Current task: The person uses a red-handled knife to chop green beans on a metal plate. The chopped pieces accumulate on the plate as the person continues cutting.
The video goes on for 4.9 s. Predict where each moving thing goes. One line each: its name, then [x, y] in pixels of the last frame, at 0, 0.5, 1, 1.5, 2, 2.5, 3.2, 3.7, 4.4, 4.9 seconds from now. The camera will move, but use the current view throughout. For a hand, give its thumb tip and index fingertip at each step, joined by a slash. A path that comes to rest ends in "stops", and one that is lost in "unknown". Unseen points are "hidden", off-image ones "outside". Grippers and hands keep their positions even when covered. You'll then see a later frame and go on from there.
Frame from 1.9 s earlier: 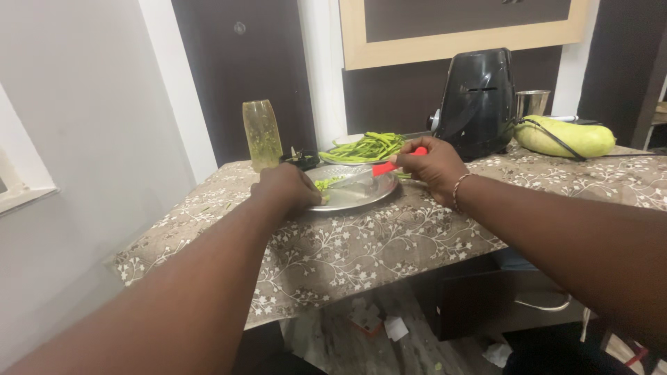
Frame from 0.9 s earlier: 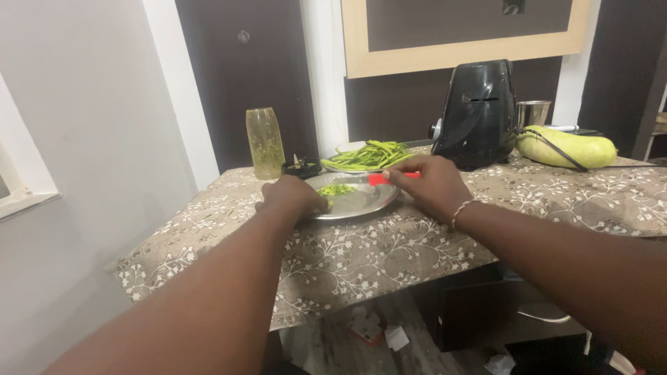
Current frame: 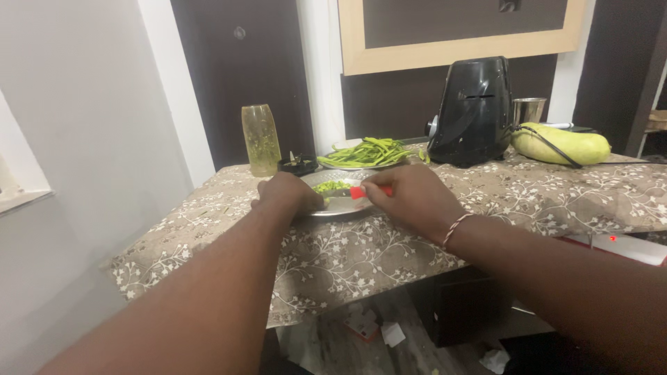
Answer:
right hand: [368, 188]/[371, 186] [365, 190]/[366, 187] [359, 191]/[357, 194] [364, 187]/[367, 192] [362, 185]/[361, 191] [359, 192]/[356, 195] [358, 192]/[360, 198] [356, 191]/[355, 197] [355, 197]/[351, 198] [361, 192]/[358, 196]

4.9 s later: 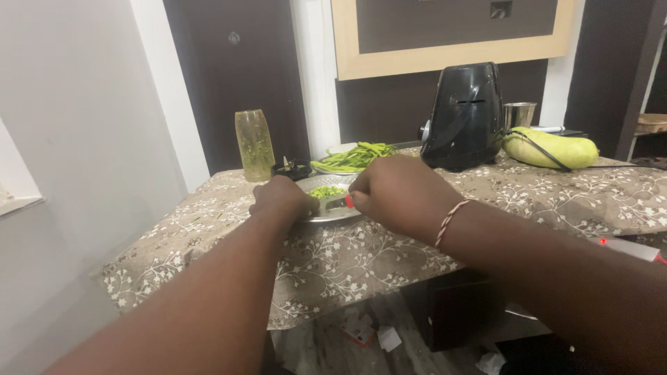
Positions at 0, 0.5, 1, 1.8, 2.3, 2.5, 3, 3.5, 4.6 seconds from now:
left hand: [318, 209]/[292, 201] [312, 210]/[296, 205] [315, 212]/[294, 204] [316, 209]/[292, 201] [310, 211]/[297, 207] [305, 205]/[299, 205] [311, 210]/[307, 204] [312, 211]/[294, 203] [315, 210]/[293, 204]
right hand: [357, 199]/[354, 202] [364, 193]/[362, 197] [352, 200]/[347, 198] [351, 204]/[353, 210] [356, 195]/[362, 204] [354, 196]/[363, 207] [349, 206]/[342, 202] [346, 211]/[346, 215] [344, 205]/[341, 206]

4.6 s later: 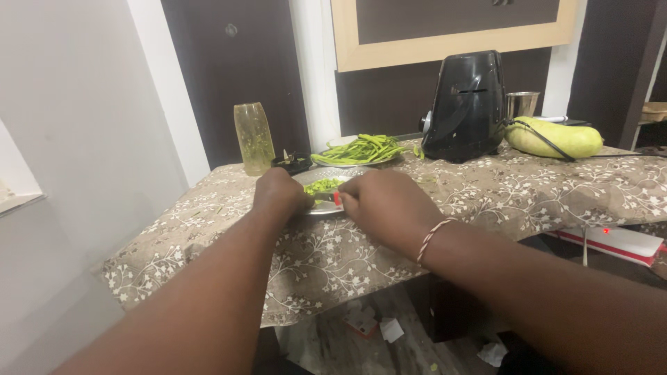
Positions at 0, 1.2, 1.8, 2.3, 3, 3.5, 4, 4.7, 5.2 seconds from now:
red-handled knife: [333, 197] [331, 196] [335, 201] [334, 190] [338, 200] [348, 159] [368, 166] [375, 153] [375, 154]
small bunch of green beans: [314, 201] [314, 200] [315, 202] [316, 199] [317, 202] [312, 197] [303, 201] [309, 199] [330, 195]
left hand: [312, 203]/[290, 197] [312, 198]/[297, 195] [316, 204]/[294, 194] [311, 198]/[298, 193] [314, 198]/[295, 191] [313, 194]/[310, 189] [308, 188]/[302, 185] [307, 194]/[306, 188] [326, 202]/[322, 194]
right hand: [341, 197]/[338, 198] [336, 195]/[340, 200] [344, 197]/[347, 205] [344, 184]/[345, 193] [351, 199]/[354, 207] [368, 153]/[366, 153] [385, 159]/[380, 170] [398, 149]/[403, 156] [397, 152]/[400, 158]

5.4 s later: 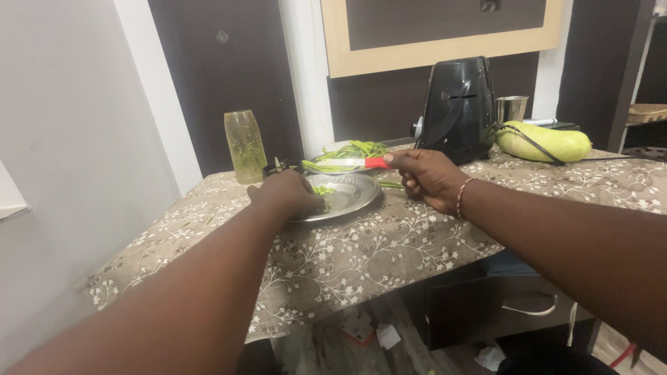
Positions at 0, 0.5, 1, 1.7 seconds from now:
red-handled knife: [367, 162] [365, 169] [354, 188] [355, 191]
left hand: [319, 208]/[312, 200] [318, 206]/[311, 200] [314, 204]/[296, 198] [317, 206]/[294, 197]
right hand: [389, 161]/[392, 165] [385, 164]/[386, 170] [371, 187]/[370, 182] [370, 192]/[368, 185]

